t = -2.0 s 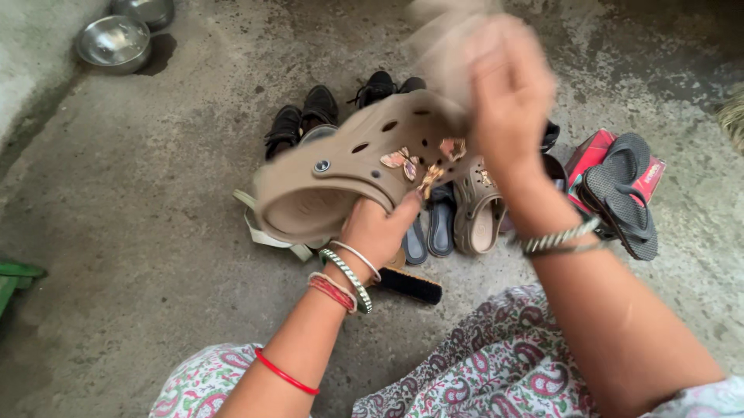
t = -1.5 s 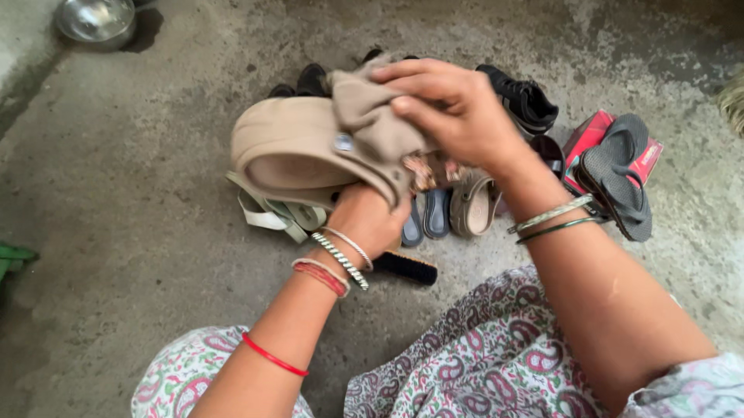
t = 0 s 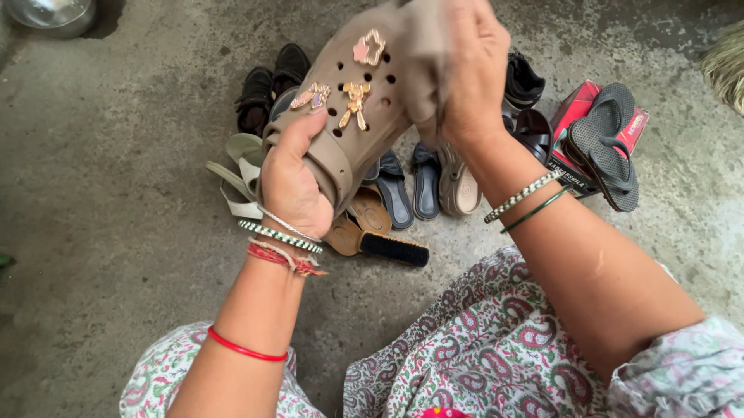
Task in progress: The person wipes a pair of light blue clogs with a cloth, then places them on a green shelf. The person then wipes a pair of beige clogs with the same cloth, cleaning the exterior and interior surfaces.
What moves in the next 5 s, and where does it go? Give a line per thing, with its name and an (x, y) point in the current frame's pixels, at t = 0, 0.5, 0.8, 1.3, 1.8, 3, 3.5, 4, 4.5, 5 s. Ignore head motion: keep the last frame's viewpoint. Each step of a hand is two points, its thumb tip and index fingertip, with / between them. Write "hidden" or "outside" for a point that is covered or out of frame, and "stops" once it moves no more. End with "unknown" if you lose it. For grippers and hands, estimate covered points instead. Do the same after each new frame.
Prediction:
beige clog with charms: (343, 110) (272, 76) (234, 90) (231, 84) (250, 76) (338, 158) (312, 135) (320, 144) (256, 106) (224, 113)
beige cloth: (423, 64) (339, 128) (371, 148) (315, 139) (329, 119) (398, 37) (374, 122) (358, 116) (350, 101) (289, 112)
left hand: (312, 110)/(334, 92) (196, 94)/(236, 54) (140, 94)/(176, 45) (169, 102)/(197, 60) (240, 75)/(271, 44) (287, 122)/(277, 111) (318, 129)/(304, 84) (293, 119)/(291, 69) (279, 108)/(281, 74) (220, 97)/(209, 54)
right hand: (445, 4)/(424, 13) (354, 147)/(351, 112) (395, 147)/(389, 137) (325, 162)/(313, 125) (337, 134)/(328, 82) (401, 27)/outside (347, 171)/(340, 161) (362, 201)/(346, 191) (325, 153)/(320, 153) (296, 202)/(277, 181)

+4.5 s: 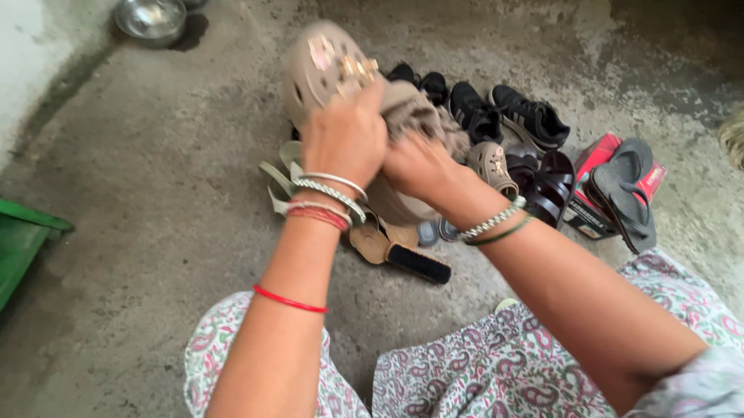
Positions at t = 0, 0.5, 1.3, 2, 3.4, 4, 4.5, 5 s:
beige clog with charms: (355, 110) (333, 112) (357, 142) (334, 119) (365, 111) (345, 110) (339, 69) (379, 120)
beige cloth: (418, 120) (388, 116) (400, 115) (388, 156) (401, 143) (456, 170) (394, 137) (530, 36)
left hand: (374, 114)/(380, 87) (332, 99)/(334, 64) (337, 110)/(348, 78) (317, 102)/(322, 73) (335, 108)/(370, 100) (294, 94)/(326, 73) (270, 73)/(319, 42) (432, 177)/(437, 171)
right hand: (390, 161)/(385, 161) (379, 192)/(365, 173) (358, 171)/(376, 173) (347, 218)/(354, 170) (393, 158)/(410, 131) (469, 142)/(467, 127) (409, 178)/(391, 134) (526, 86)/(529, 30)

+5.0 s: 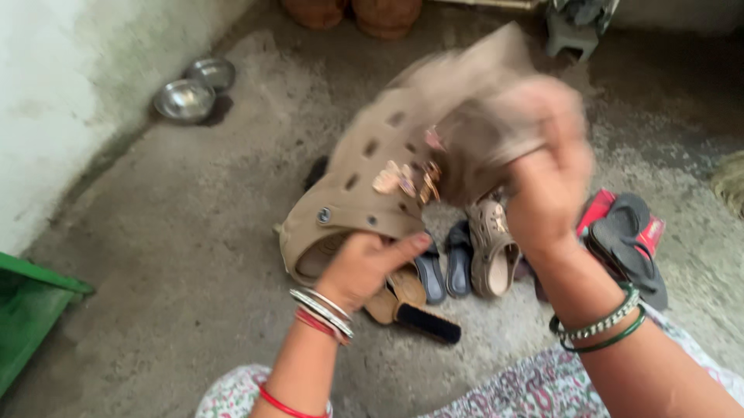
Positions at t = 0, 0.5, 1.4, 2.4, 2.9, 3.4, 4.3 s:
beige clog with charms: (366, 186) (382, 185) (376, 194) (352, 213) (364, 184) (366, 181) (383, 186)
beige cloth: (482, 122) (479, 86) (400, 160) (370, 159) (430, 107) (414, 264) (452, 225)
left hand: (416, 235)/(421, 228) (416, 238)/(408, 232) (404, 235)/(400, 238) (398, 212)/(396, 201) (373, 197)/(379, 182) (351, 209)/(355, 194) (384, 212)/(389, 192)
right hand: (485, 160)/(481, 118) (474, 98)/(469, 69) (437, 173)/(421, 156) (405, 152)/(405, 134) (454, 107)/(453, 90) (434, 244)/(430, 215) (482, 198)/(464, 169)

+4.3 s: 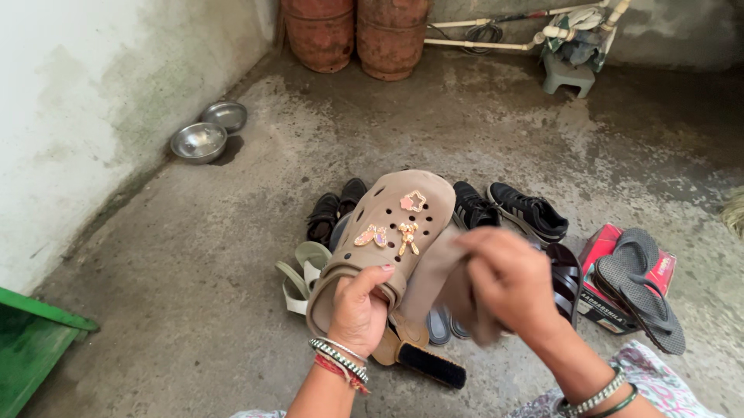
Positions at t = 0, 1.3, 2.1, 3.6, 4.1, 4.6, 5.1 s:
beige clog with charms: (384, 244) (389, 235) (398, 238) (375, 241) (362, 256) (359, 259) (367, 256)
beige cloth: (448, 284) (426, 282) (428, 286) (474, 227) (451, 230) (424, 252) (407, 261)
left hand: (384, 269)/(390, 249) (378, 263)/(385, 237) (375, 263)/(386, 234) (383, 254)/(396, 244) (371, 256)/(386, 274) (403, 266)/(401, 293) (327, 243)/(354, 242)
right hand: (475, 258)/(456, 231) (438, 290)/(426, 246) (443, 289)/(422, 252) (475, 247)/(479, 221) (458, 244)/(457, 235) (432, 262)/(415, 237) (424, 282)/(397, 266)

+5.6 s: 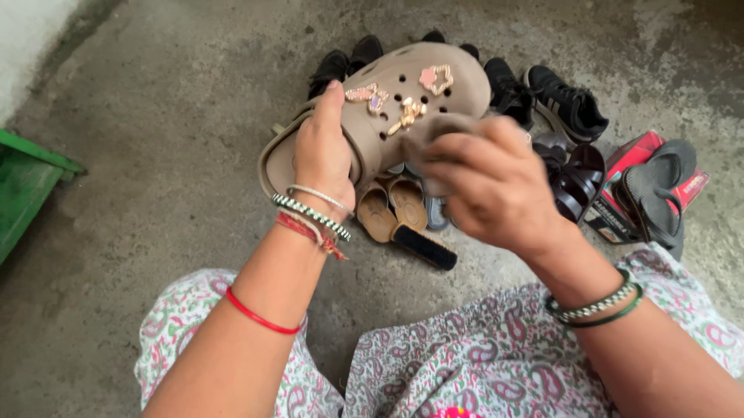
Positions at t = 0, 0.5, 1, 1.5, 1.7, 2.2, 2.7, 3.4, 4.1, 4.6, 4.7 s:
beige clog with charms: (378, 116) hidden hidden hidden hidden hidden (660, 63) (523, 123) (378, 153) (412, 210) (412, 210)
beige clog with charms: (530, 177) (530, 177) (530, 177) (530, 177) (530, 177) (530, 177) (530, 177) (507, 168) (468, 130) (415, 121) (432, 127)
beige cloth: (436, 139) (444, 135) (526, 98) (433, 141) (524, 94) (454, 155) (480, 181) (515, 189) (489, 163) (455, 172) (451, 191)
left hand: (330, 87)/(363, 100) (368, 117)/(387, 149) (344, 74)/(377, 75) (354, 67)/(377, 49) (402, 80)/(423, 61) (417, 88)/(432, 78) (464, 142)/(465, 159) (436, 171)/(439, 171) (385, 176)/(361, 175) (409, 170)/(383, 137) (391, 171)/(375, 133)
right hand: (453, 174)/(430, 157) (476, 149)/(462, 105) (549, 75)/(561, 33) (428, 167)/(429, 125) (504, 114)/(506, 80) (458, 157)/(451, 140) (495, 139)/(482, 143) (535, 167)/(520, 161) (513, 134)/(496, 121) (497, 143)/(470, 128) (491, 142)/(468, 132)

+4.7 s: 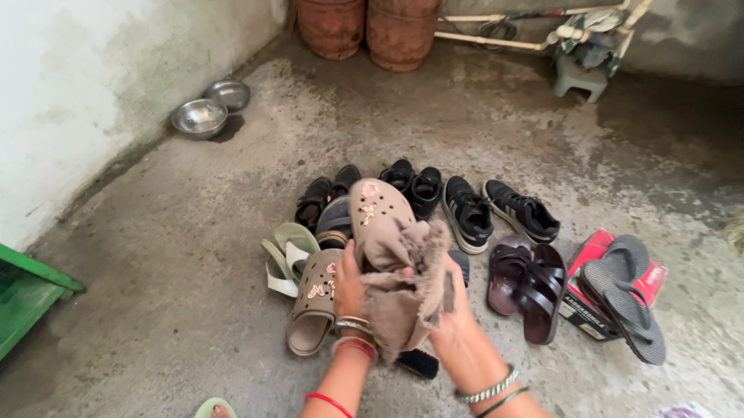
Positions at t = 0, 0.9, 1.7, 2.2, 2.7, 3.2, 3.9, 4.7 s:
beige clog with charms: (386, 232) (389, 312) (425, 288) (374, 291) (354, 310) (294, 273) (304, 296) (315, 293)
beige cloth: (405, 284) (440, 343) (478, 302) (421, 243) (377, 310) (326, 363) (373, 355) hidden
left hand: (363, 269)/(349, 238) (362, 281)/(355, 269) (399, 263)/(374, 219) (343, 237)/(334, 230) (362, 253)/(361, 246) (298, 234)/(298, 227) (328, 243)/(333, 232) (324, 233)/(334, 215)
right hand: (433, 243)/(415, 235) (415, 281)/(420, 267) (453, 261)/(456, 237) (396, 220)/(422, 191) (385, 301)/(379, 290) (362, 381)/(339, 366) (357, 297)/(345, 279) (345, 263)/(336, 249)

